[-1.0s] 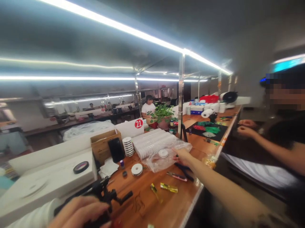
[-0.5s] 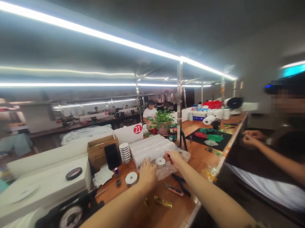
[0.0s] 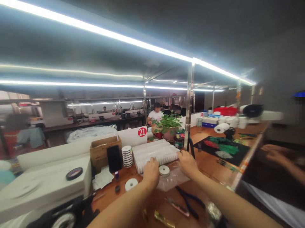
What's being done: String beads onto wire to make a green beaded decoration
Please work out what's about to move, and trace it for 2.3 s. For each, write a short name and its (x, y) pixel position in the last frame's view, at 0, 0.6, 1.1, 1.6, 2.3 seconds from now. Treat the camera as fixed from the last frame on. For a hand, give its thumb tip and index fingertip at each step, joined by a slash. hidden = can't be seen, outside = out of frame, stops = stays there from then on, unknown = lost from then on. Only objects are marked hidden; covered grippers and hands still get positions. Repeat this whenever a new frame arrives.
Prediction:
left hand: (153, 167)/(156, 160) (152, 166)/(151, 162) (154, 170)/(151, 167) (151, 167)/(147, 164) (145, 170)/(148, 171)
right hand: (179, 161)/(175, 153) (190, 158)/(189, 159) (184, 158)/(187, 158) unknown

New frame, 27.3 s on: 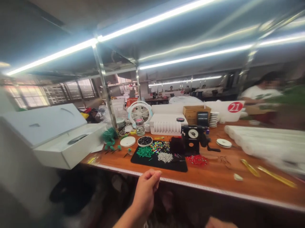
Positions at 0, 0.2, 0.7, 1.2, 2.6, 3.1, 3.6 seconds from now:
green beaded ball on wire: (129, 151) (129, 151) (133, 151) (137, 151) (175, 192) (168, 190) (165, 188)
left hand: (163, 173)/(160, 183) (183, 199)/(178, 205) (130, 148)/(129, 151) (141, 152)/(139, 156) (180, 199)/(178, 205) (175, 193)/(172, 206) (172, 193)/(170, 201)

